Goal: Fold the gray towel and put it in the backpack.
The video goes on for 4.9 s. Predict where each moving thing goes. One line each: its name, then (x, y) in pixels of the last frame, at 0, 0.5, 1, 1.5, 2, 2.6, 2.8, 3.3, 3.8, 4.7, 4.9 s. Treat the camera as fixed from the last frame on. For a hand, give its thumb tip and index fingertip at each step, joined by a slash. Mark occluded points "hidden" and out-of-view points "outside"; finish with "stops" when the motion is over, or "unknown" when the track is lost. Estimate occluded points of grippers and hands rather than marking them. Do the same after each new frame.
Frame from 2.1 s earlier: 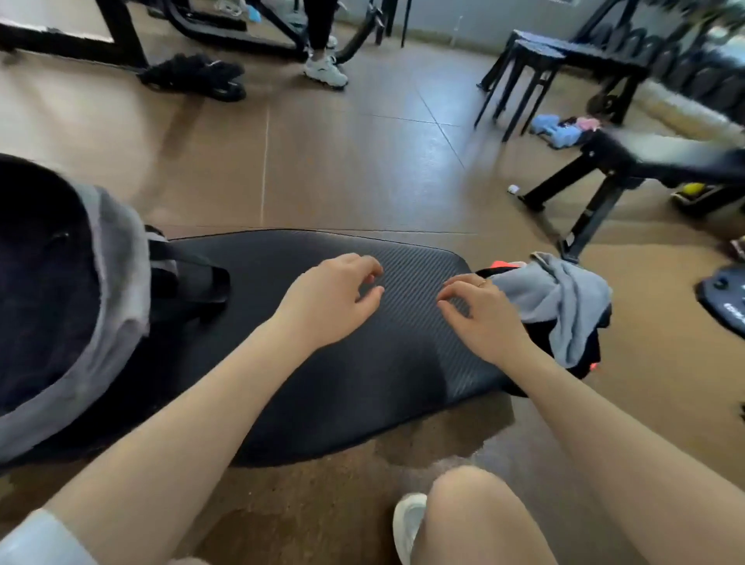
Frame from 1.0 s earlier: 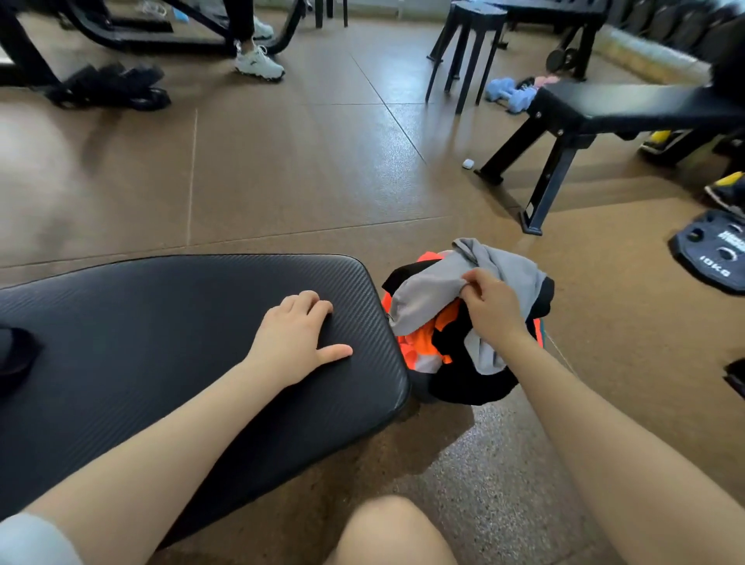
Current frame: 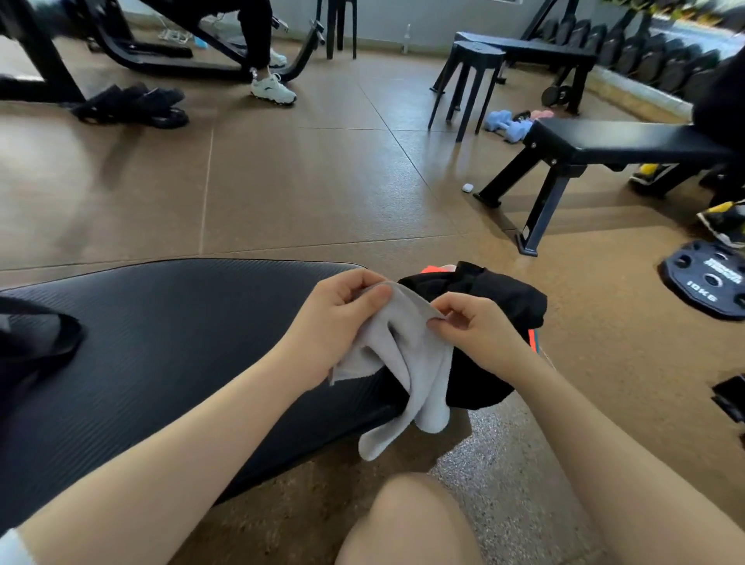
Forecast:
gray towel: (402, 350) (258, 336) (173, 402) (234, 377) (213, 355) (250, 350) (266, 340) (276, 337) (267, 355) (173, 437) (153, 434)
left hand: (388, 287)/(398, 297) (220, 180)/(214, 179) (81, 309)/(84, 268) (252, 309)/(220, 279) (296, 319)/(276, 300) (259, 303)/(265, 316) (245, 306)/(252, 327) (279, 415)/(247, 409) (177, 461)/(197, 463) outside outside
right hand: (430, 321)/(421, 322) (332, 275)/(335, 289) (230, 270)/(223, 271) (344, 332)/(344, 317) (370, 329)/(380, 329) (363, 250)/(358, 235) (354, 328)/(363, 333) (349, 394)/(352, 391) (379, 399)/(385, 397) (33, 383)/outside (94, 320)/(83, 321)

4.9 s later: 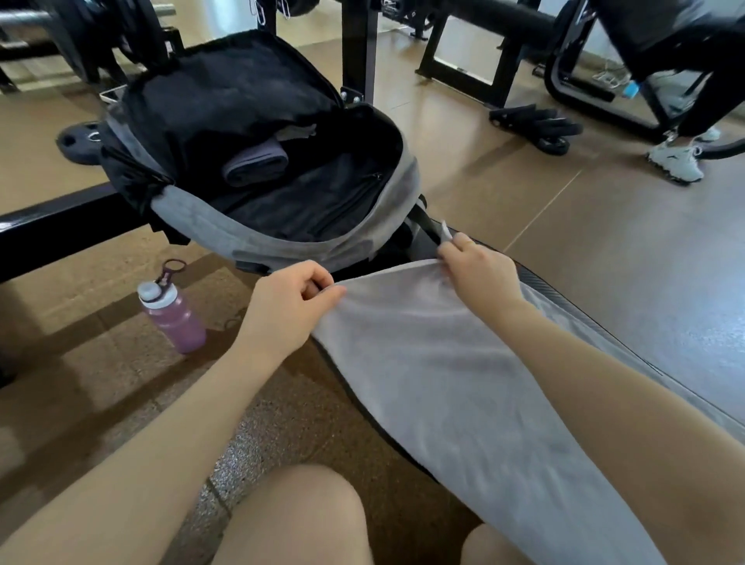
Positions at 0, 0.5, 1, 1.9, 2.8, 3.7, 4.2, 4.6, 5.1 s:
gray towel: (477, 396) (444, 328) (501, 375) (530, 413) (554, 405) (609, 430) (597, 427) (588, 432) (577, 452)
left hand: (340, 284)/(330, 293) (311, 198)/(304, 211) (423, 232)/(412, 242) (687, 545)/(663, 559) (519, 298)/(527, 279) (494, 394)/(496, 393) (443, 420)/(453, 427) (451, 385)/(435, 374) (430, 431)/(418, 416)
right hand: (456, 269)/(451, 265) (466, 190)/(456, 179) (549, 207)/(536, 203) (695, 445)/(713, 455) (679, 368)/(687, 357) (725, 465)/outside (708, 563)/(730, 559) outside outside

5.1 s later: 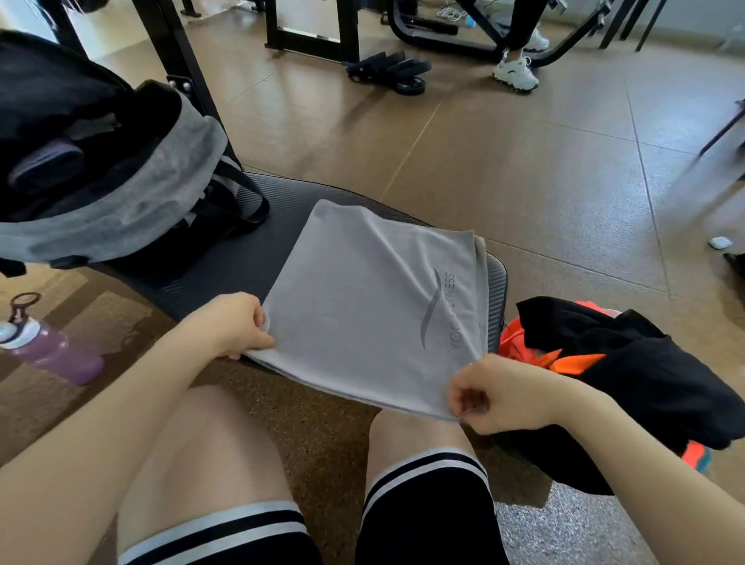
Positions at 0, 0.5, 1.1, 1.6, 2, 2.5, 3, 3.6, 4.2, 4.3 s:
gray towel: (375, 309) (385, 315) (385, 317) (384, 322) (382, 311) (380, 308) (374, 296) (380, 293) (380, 283) (381, 282)
left hand: (269, 340)/(252, 331) (352, 252)/(344, 232) (374, 255)/(345, 220) (343, 219)/(351, 201) (330, 200)/(330, 178) (359, 242)/(346, 211) (366, 364)/(355, 357) (318, 365)/(343, 350) (318, 344)/(314, 301) (304, 334)/(307, 296)
right hand: (469, 417)/(457, 416) (482, 251)/(472, 254) (486, 237)/(492, 239) (472, 252)/(470, 240) (484, 211)/(485, 210) (441, 259)/(457, 235) (406, 375)/(418, 357) (447, 359)/(440, 352) (449, 326)/(448, 316) (440, 341)/(443, 320)

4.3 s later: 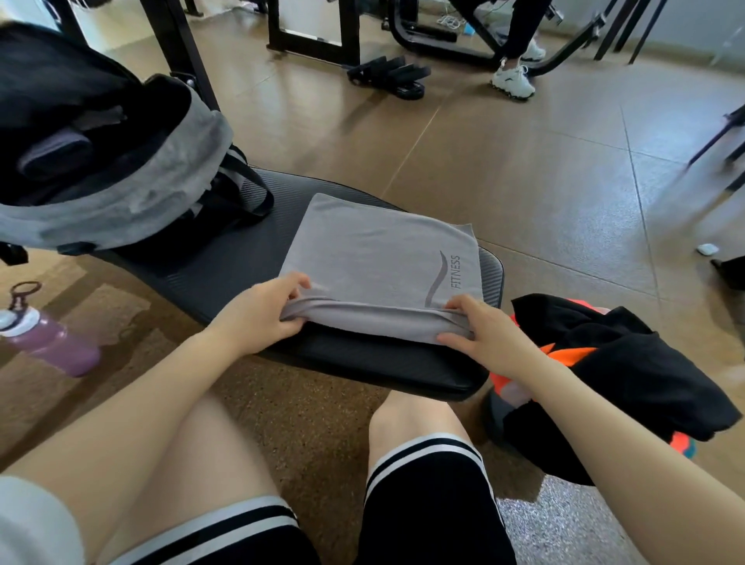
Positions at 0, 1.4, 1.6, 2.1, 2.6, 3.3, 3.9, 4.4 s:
gray towel: (382, 274) (386, 302) (381, 295) (391, 301) (382, 300) (370, 292) (348, 293) (341, 292)
left hand: (306, 322)/(310, 285) (309, 242)/(301, 228) (365, 280)/(362, 251) (375, 298)/(353, 246) (447, 309)/(446, 264) (435, 273)/(436, 257) (367, 271)/(373, 280) (362, 281)/(350, 251)
right hand: (438, 332)/(441, 312) (467, 261)/(478, 265) (385, 275)/(387, 252) (450, 280)/(460, 256) (447, 279)/(463, 280) (445, 298)/(442, 273) (405, 281)/(400, 251) (357, 316)/(368, 249)

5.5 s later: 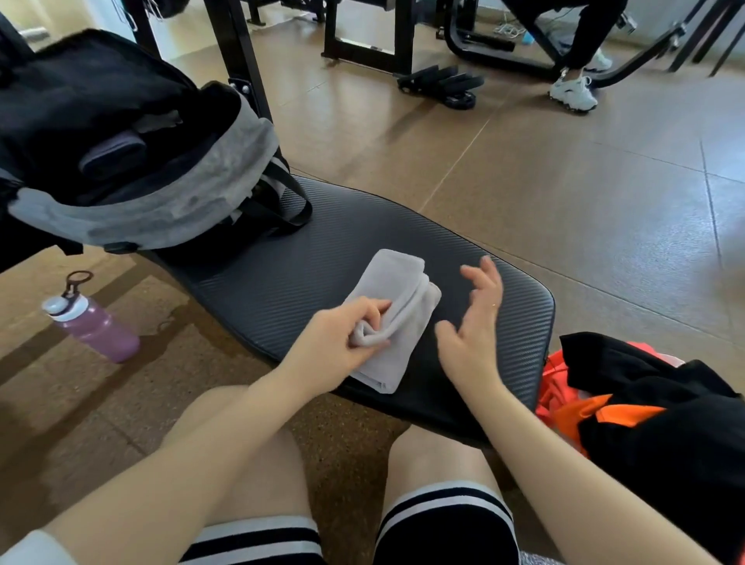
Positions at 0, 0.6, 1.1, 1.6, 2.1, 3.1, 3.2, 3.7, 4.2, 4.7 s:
gray towel: (388, 317) (382, 322) (368, 314) (188, 214) (137, 138) (166, 125) (180, 138) (160, 131) (161, 123) (142, 75)
gray and black backpack: (128, 149) (128, 149) (128, 149) (128, 149) (128, 149) (182, 189) (191, 204) (204, 214) (211, 234) (196, 270)
left hand: (387, 340)/(374, 336) (331, 348)/(368, 342) (339, 346)/(346, 299) (175, 200)/(183, 171) (37, 107)/(46, 89) (73, 38)/(78, 42) (91, 58)/(93, 59) (104, 76)/(103, 68) (162, 128)/(156, 109) (135, 42)/(162, 63)
right hand: (441, 324)/(450, 268) (407, 307)/(393, 267) (375, 352)/(364, 324) (178, 195)/(172, 169) (119, 93)/(140, 108) (159, 92)/(169, 107) (163, 110)/(193, 117) (164, 170)/(158, 121) (166, 149)/(181, 133) (191, 59)/(199, 85)

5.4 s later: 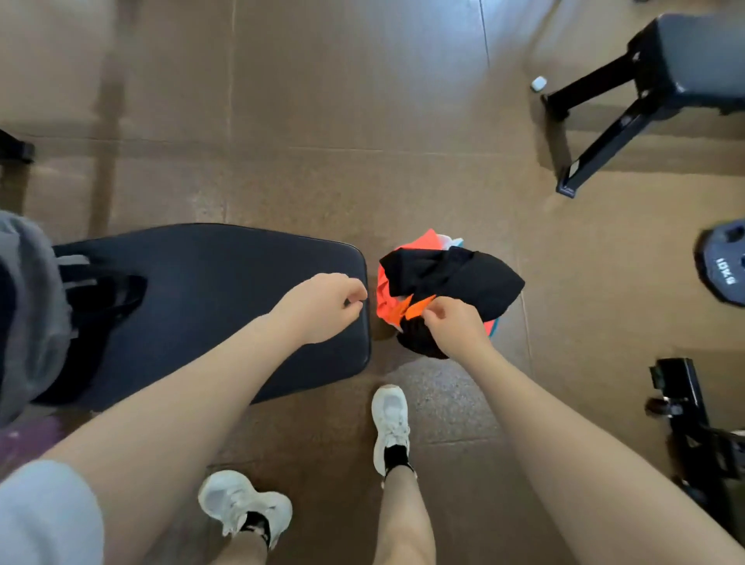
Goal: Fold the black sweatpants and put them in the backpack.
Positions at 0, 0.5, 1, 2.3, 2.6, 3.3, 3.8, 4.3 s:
black garment with orange stripes: (452, 289) (455, 288) (473, 280) outside (249, 483) outside outside (235, 424)
left hand: (360, 296)/(368, 294) (378, 292)/(382, 291) (448, 302)/(452, 271) unknown
right hand: (429, 309)/(424, 314) (434, 341)/(425, 330) (489, 295)/(480, 290) unknown

